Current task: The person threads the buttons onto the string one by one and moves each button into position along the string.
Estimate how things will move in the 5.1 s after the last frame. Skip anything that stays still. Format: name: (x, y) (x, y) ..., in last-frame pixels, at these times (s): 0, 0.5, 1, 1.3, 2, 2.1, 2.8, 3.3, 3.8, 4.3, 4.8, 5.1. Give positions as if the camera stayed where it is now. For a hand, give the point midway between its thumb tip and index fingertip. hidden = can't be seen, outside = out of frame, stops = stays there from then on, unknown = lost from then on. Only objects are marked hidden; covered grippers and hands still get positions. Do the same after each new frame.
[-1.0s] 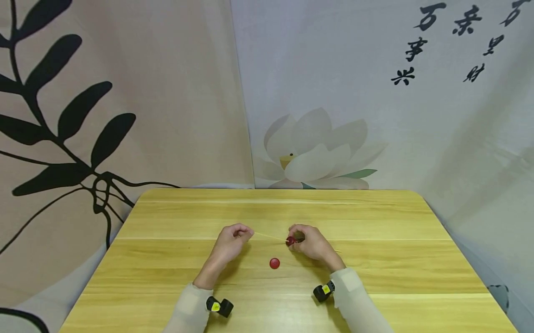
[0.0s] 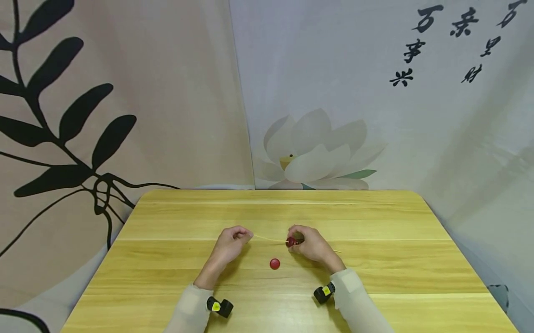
thin yellow string: (282, 242) (282, 242) (282, 242) (283, 233) (278, 237) (278, 237) (282, 233) (286, 231) stops
left hand: (247, 236) (246, 235) (248, 235) (250, 234) (257, 233) (257, 232) (259, 232) (263, 241) (270, 259) (271, 262) stops
right hand: (283, 244) (282, 241) (279, 237) (270, 232) (260, 236) (260, 237) (266, 232) (272, 230) (274, 232) stops

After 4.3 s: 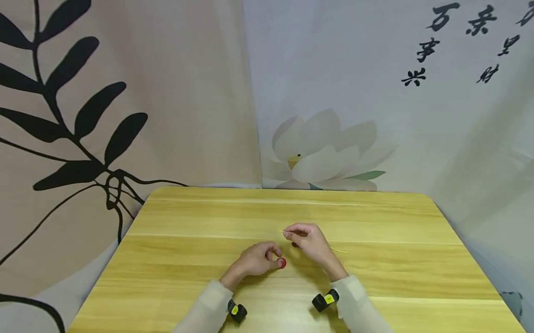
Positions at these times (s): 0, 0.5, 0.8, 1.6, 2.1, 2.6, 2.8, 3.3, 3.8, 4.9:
bright red round button: (282, 263) (282, 263) (281, 263) (278, 255) (277, 250) (271, 237) (270, 236) (270, 234) (272, 234) (274, 235)
left hand: (277, 260) (276, 262) (275, 263) (271, 255) (269, 250) (263, 239) stops

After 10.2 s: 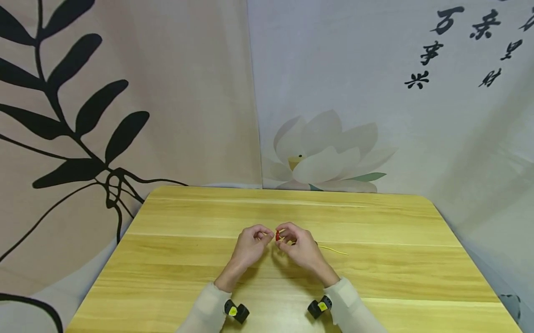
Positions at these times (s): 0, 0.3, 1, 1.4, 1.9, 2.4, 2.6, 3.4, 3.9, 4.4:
bright red round button: (279, 236) (279, 235) (284, 236) (285, 235) (288, 235) (290, 240) stops
left hand: (268, 235) (267, 234) (264, 234) (261, 233) (259, 233) (259, 233) (259, 233) (258, 234) (257, 235) (253, 237)
right hand: (272, 237) (273, 237) (278, 239) (278, 237) (283, 237) (284, 242) (285, 242) stops

